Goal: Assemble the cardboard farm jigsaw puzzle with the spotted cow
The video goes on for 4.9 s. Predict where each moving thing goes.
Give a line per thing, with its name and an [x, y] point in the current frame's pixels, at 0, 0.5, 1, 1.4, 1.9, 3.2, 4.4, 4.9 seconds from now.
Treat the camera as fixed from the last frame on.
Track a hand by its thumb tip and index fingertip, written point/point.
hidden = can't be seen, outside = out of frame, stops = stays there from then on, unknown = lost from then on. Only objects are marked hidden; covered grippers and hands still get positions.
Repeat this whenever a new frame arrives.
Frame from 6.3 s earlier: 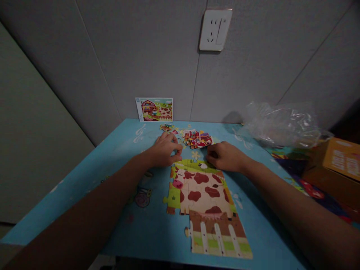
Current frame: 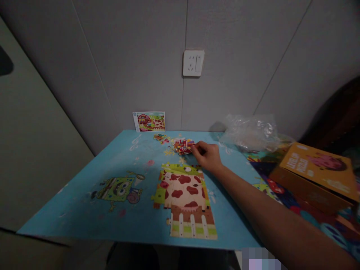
right hand: [192, 147]/[195, 154] [191, 147]/[194, 153] [193, 146]/[196, 154] [190, 148]/[194, 155] [187, 150]/[191, 157] [187, 153]/[193, 160] [190, 150]/[189, 142] [191, 148]/[188, 147]

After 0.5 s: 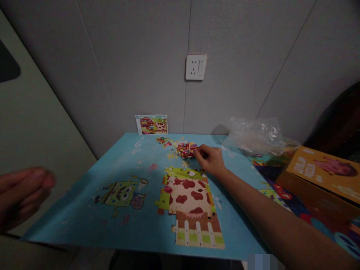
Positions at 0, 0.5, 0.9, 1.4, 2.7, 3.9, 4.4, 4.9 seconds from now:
right hand: [195, 151]/[198, 157] [196, 150]/[200, 157] [194, 152]/[198, 159] [191, 153]/[195, 161] [191, 156]/[197, 164] [193, 153]/[192, 145] [194, 151]/[192, 150] [191, 157]/[191, 149]

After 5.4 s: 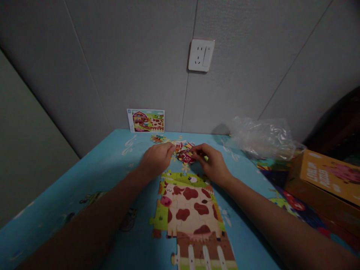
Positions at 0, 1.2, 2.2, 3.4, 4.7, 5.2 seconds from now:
yellow-green grass puzzle piece: hidden hidden hidden hidden [189, 156] [188, 166]
left hand: [174, 149]/[174, 151] [183, 156]/[181, 157] [167, 154]/[170, 151] [169, 153]/[168, 143] [177, 169]/[180, 163] [177, 183]/[180, 175]
right hand: [194, 156]/[191, 153] [190, 158]/[192, 165] [188, 164]/[194, 158] [190, 160]/[192, 145] [191, 158]/[191, 147] [189, 160]/[182, 157]

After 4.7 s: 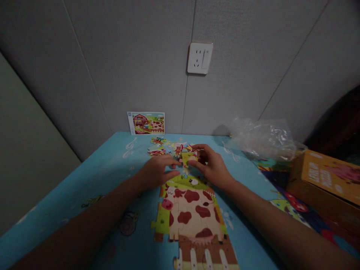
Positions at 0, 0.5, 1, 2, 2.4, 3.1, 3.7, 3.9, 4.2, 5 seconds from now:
yellow-green grass puzzle piece: [190, 158] [188, 168] [187, 167] [182, 165] hidden hidden hidden hidden hidden hidden
brown and green puzzle piece: hidden hidden hidden hidden hidden hidden [198, 154] [199, 154] [200, 156] [182, 165]
left hand: [178, 171]/[181, 165] [178, 185]/[181, 177] [178, 188]/[179, 176] [174, 163]/[179, 163] [158, 150]/[161, 147] [169, 160]/[172, 155] [161, 146]/[163, 148] [156, 147]/[159, 145] [157, 151]/[158, 148] [177, 167]/[181, 159]
right hand: [191, 160]/[192, 149] [190, 162]/[183, 159] [189, 164]/[183, 159] [195, 158]/[189, 156] [200, 157]/[202, 150] [198, 157]/[201, 152] [202, 155]/[203, 148] [202, 159]/[201, 150] [203, 161]/[199, 153] [192, 165]/[184, 172]

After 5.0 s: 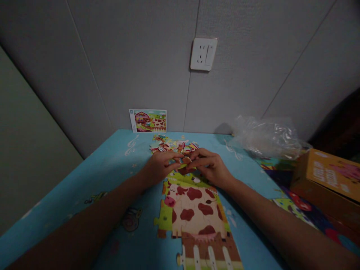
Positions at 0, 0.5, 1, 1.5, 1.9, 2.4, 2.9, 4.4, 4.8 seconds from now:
brown and green puzzle piece: [184, 163] [186, 158] [183, 159] [165, 146] hidden hidden hidden hidden hidden
pink pig puzzle piece: hidden hidden hidden [205, 154] [195, 154] [164, 143] [168, 147] hidden hidden
pale blue sky puzzle piece: hidden hidden hidden hidden hidden [197, 154] [203, 149] [167, 146] [169, 146]
left hand: [179, 164]/[184, 157] [183, 161]/[179, 162] [178, 157]/[176, 155] [164, 145]/[158, 143] [173, 151]/[171, 150] [161, 146]/[159, 142] [170, 149]/[167, 143] [166, 151]/[169, 146] [168, 152]/[170, 144]
right hand: [195, 163]/[186, 170] [191, 161]/[193, 159] [200, 150]/[196, 150] [199, 159]/[201, 150] [193, 162]/[193, 147] [199, 158]/[200, 146] [206, 149]/[204, 152] [202, 155]/[199, 153] [209, 153]/[209, 153]

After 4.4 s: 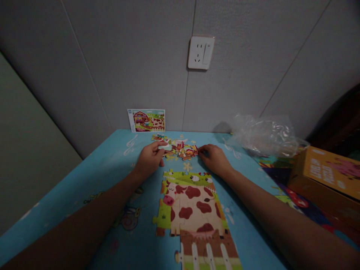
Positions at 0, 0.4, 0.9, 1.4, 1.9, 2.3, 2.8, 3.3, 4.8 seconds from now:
pale blue sky puzzle piece: [165, 146] [167, 146] [182, 157] hidden hidden hidden hidden hidden hidden
lime green patterned puzzle piece: hidden hidden hidden hidden hidden hidden [183, 155] [196, 138] hidden
left hand: [164, 150]/[167, 145] [166, 151]/[169, 143] [181, 166]/[185, 162] [176, 163]/[182, 162] [174, 160]/[180, 160] [173, 162]/[180, 156] [173, 163]/[179, 159] [177, 160]/[178, 153] [163, 146]/[165, 152]
right hand: [201, 153]/[198, 152] [208, 152]/[207, 152] [190, 157]/[189, 151] [212, 149]/[211, 150] [195, 155]/[194, 145] [190, 158]/[191, 149] [188, 161]/[188, 151] [196, 148]/[198, 143] [189, 160]/[186, 148]

